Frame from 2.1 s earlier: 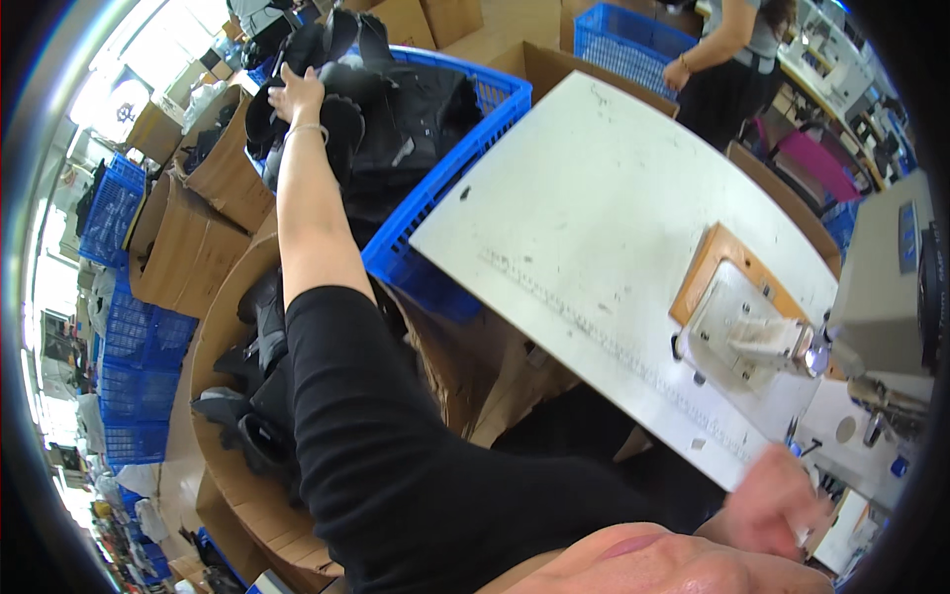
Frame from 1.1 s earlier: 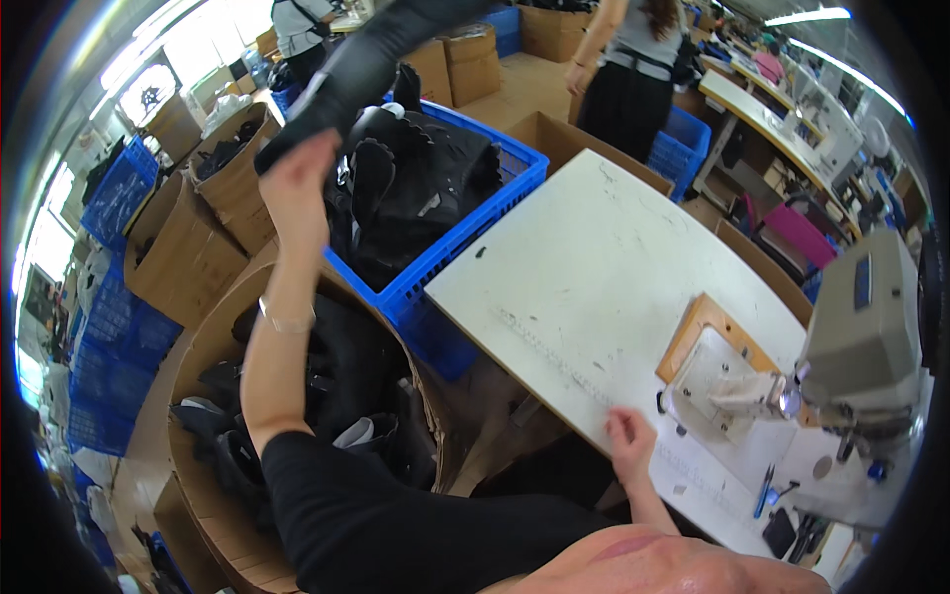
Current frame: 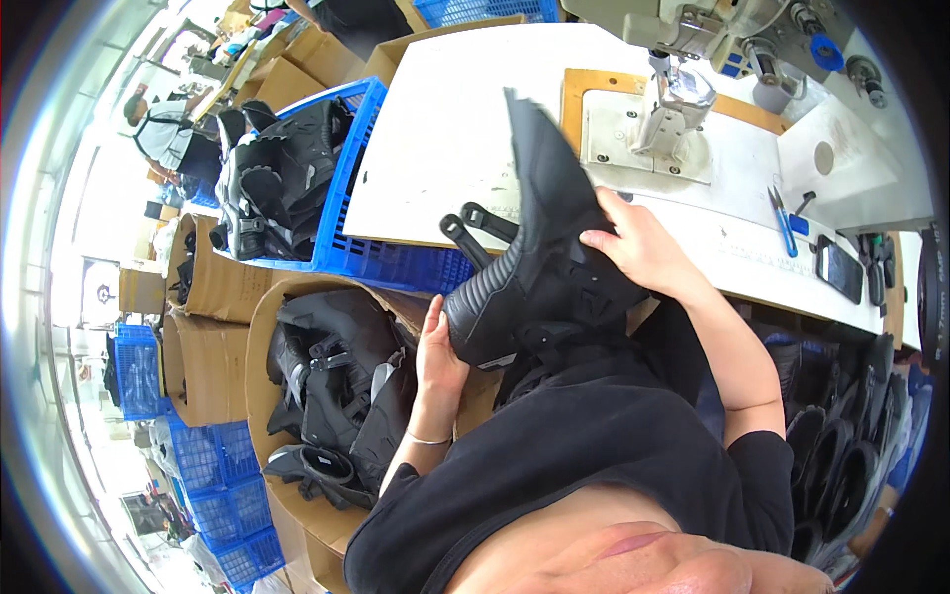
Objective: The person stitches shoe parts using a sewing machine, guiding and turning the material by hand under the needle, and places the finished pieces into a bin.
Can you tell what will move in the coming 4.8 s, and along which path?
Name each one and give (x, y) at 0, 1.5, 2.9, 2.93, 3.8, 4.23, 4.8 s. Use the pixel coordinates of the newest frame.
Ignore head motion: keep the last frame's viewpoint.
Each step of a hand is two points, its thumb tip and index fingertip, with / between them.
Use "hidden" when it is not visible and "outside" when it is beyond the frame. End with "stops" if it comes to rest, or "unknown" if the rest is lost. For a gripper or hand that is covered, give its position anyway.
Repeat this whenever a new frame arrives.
black boot upper with buckle straps: (546, 245) (571, 296) (684, 263) (683, 262) (695, 258) (711, 251) (708, 257)
left hand: (440, 311)/(443, 293) (555, 273)/(559, 279) (644, 278)/(646, 256) (645, 276)/(647, 256) (640, 239)/(659, 237) (651, 216)/(678, 230) (665, 258)/(670, 251)
right hand: (578, 238)/(585, 192) (616, 334)/(632, 323) (695, 265)/(697, 226) (693, 263)/(695, 225) (778, 271)/(798, 249) (811, 283)/(822, 256) (801, 255)/(809, 231)

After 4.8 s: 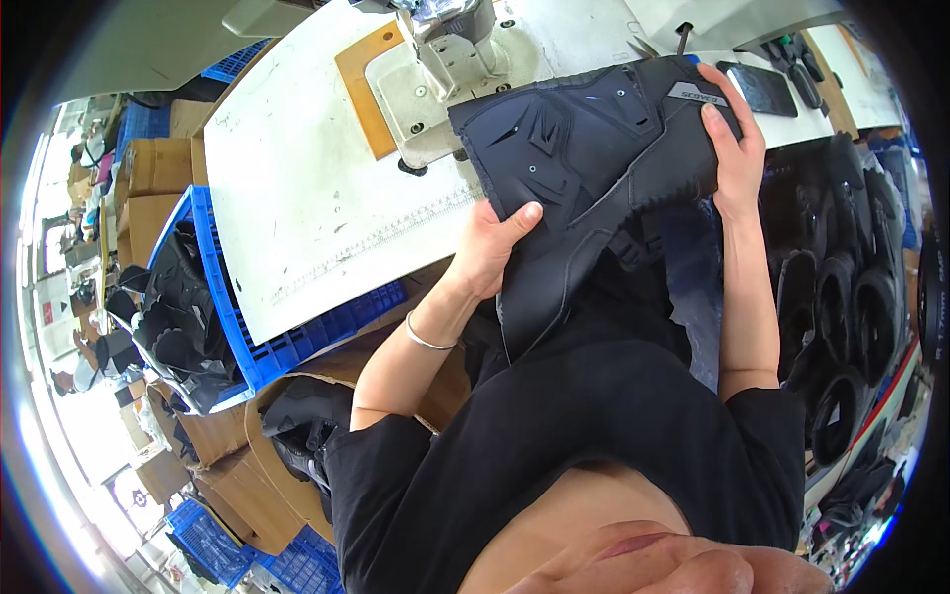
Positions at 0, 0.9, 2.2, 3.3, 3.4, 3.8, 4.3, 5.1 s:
black boot upper with buckle straps: (591, 171) (617, 141) (478, 47) (484, 40) (485, 42) (482, 42) (486, 42) (474, 34)
left hand: (538, 203)/(544, 184) (555, 117)/(578, 115) (388, 49)/(411, 36) (385, 43)/(394, 24) (387, 43)/(392, 21) (387, 46)/(397, 24) (388, 47)/(398, 34) (381, 37)/(393, 17)

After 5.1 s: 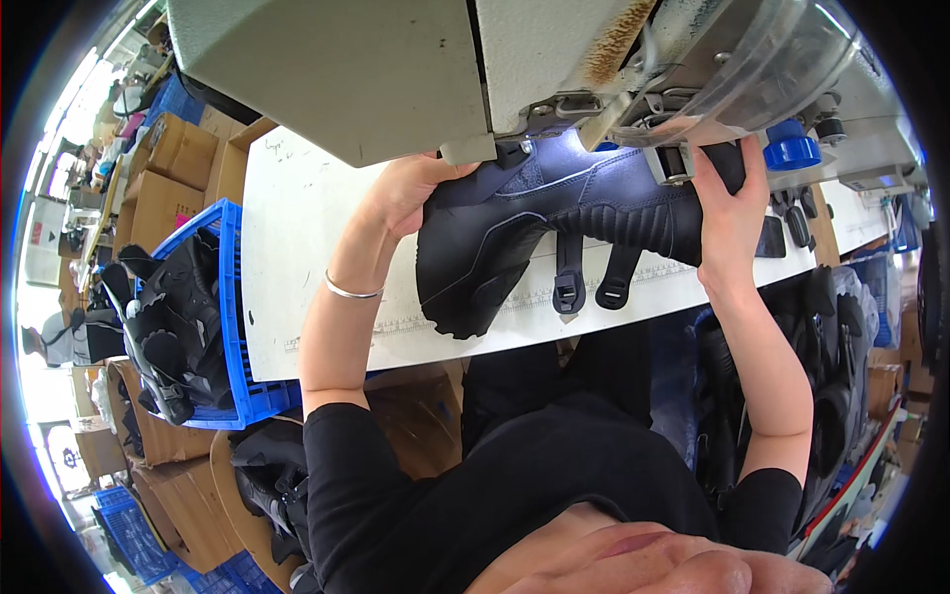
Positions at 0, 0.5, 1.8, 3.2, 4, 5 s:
black boot upper with buckle straps: (564, 186) (557, 182) (531, 198) (552, 200) stops
left hand: (482, 154)/(489, 131) (480, 159)/(486, 137) (502, 177)/(502, 156) (521, 177)/(524, 196) (514, 179)/(522, 172) (523, 182)/(527, 172)
right hand: (693, 142)/(710, 114) (685, 114)/(690, 99) (603, 180)/(578, 159) (638, 153)/(628, 133) (565, 175)/(549, 175) (570, 152)/(550, 153)

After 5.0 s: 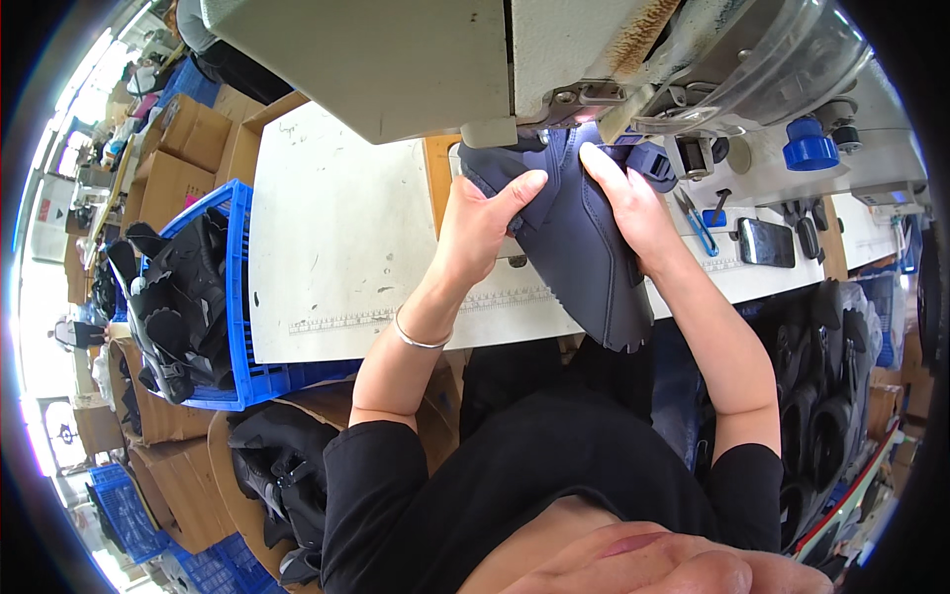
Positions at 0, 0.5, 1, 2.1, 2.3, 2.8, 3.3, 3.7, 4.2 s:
black boot upper with buckle straps: (567, 193) (566, 187) (569, 182) (565, 178) (567, 178) (571, 172) (558, 163) stops
left hand: (540, 173)/(544, 164) (537, 157)/(539, 145) (534, 153)/(537, 155) (526, 149)/(530, 147) (522, 146)/(527, 150) (521, 146)/(529, 153) (523, 145)/(527, 151) (524, 147)/(524, 142) (529, 150)/(531, 144)
right hand: (588, 146)/(567, 147) (584, 125)/(567, 153) (572, 135)/(571, 142) (579, 123)/(575, 145) (580, 124)/(578, 132) (589, 125)/(583, 122) (621, 209)/(595, 170) (618, 208)/(594, 175) (633, 188)/(595, 159)

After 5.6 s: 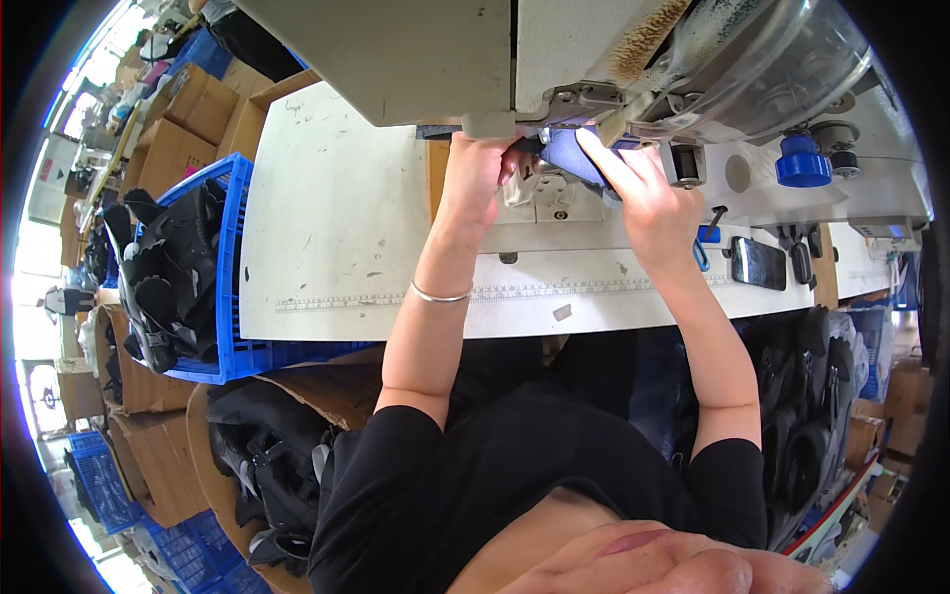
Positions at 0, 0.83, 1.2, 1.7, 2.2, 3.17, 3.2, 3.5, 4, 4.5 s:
black boot upper with buckle straps: (564, 151) (471, 238) (489, 244) (565, 257) (577, 241) (579, 243) (578, 243) (573, 242) (565, 246) (561, 246)
left hand: (513, 124)/(523, 138) (453, 258)/(451, 176) (455, 368)/(471, 274) (554, 395)/(583, 369) (584, 391)/(607, 361) (576, 373)/(606, 348) (575, 373)/(605, 348) (553, 374)/(593, 345) (519, 368)/(572, 340) (491, 360)/(540, 336)
right hand: (626, 177)/(593, 137) (550, 199)/(539, 203) (570, 189)/(567, 200) (589, 154)/(593, 160) (598, 147)/(593, 140) (603, 151)/(605, 116) (603, 150)/(604, 115) (600, 147)/(591, 115) (601, 141)/(608, 127) (592, 155)/(609, 142)

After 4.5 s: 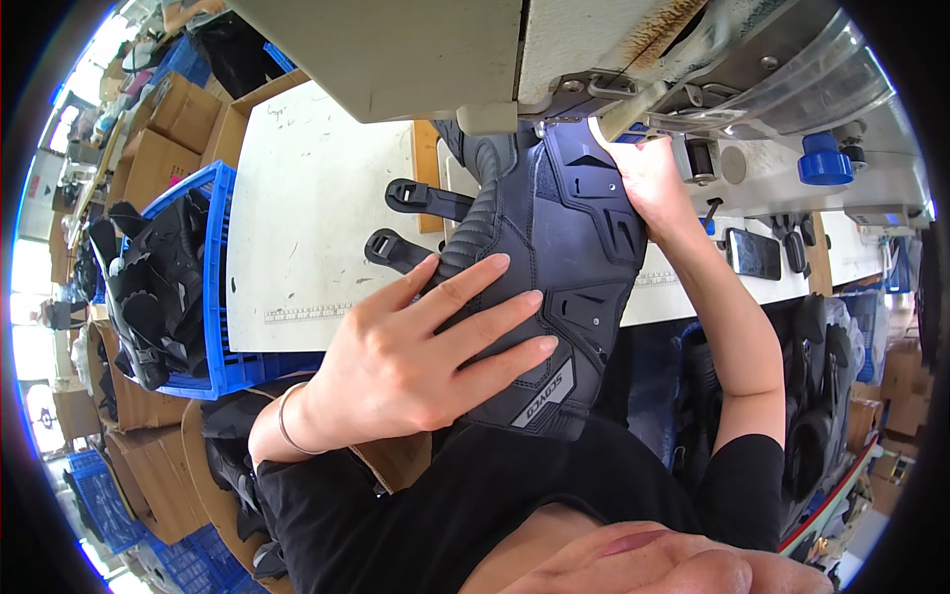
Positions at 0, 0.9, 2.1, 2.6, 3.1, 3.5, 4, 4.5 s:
black boot upper with buckle straps: (552, 245) (509, 247) (501, 236) (491, 228) (484, 220) (485, 209) (479, 202) (467, 194)
left hand: (485, 369)/(535, 342) (508, 378)/(522, 362) (488, 370)/(507, 339) (475, 369)/(496, 322) (466, 355)/(493, 304) (454, 341)/(483, 280) (442, 315)/(471, 269) (414, 282)/(441, 247)
right hand: (581, 149)/(598, 135) (603, 156)/(597, 167) (600, 161)/(600, 155) (600, 149)/(596, 149) (603, 132)/(599, 136) (602, 126)/(598, 126) (603, 134)/(594, 129) (606, 144)/(596, 139)

